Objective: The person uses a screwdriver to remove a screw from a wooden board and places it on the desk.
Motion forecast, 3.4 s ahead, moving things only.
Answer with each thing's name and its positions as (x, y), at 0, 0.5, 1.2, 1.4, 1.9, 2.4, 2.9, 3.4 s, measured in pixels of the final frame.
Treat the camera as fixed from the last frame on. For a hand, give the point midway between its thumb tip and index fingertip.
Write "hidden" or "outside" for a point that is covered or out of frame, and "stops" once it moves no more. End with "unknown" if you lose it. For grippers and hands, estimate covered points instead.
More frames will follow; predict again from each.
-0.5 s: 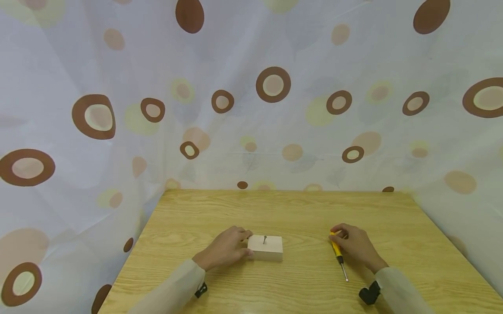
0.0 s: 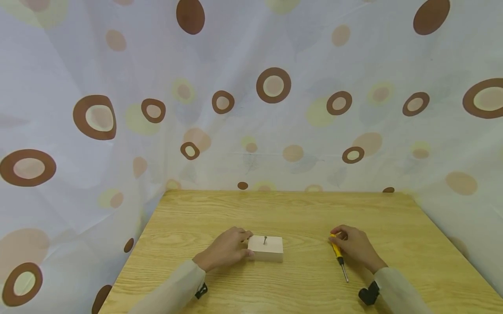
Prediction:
small dark metal screw: (266, 240) (266, 240) (266, 240) (265, 240) hidden hidden hidden (242, 230)
left hand: (259, 240) (259, 240) (270, 233) (272, 236) (273, 238) (274, 236) (274, 237) (254, 227)

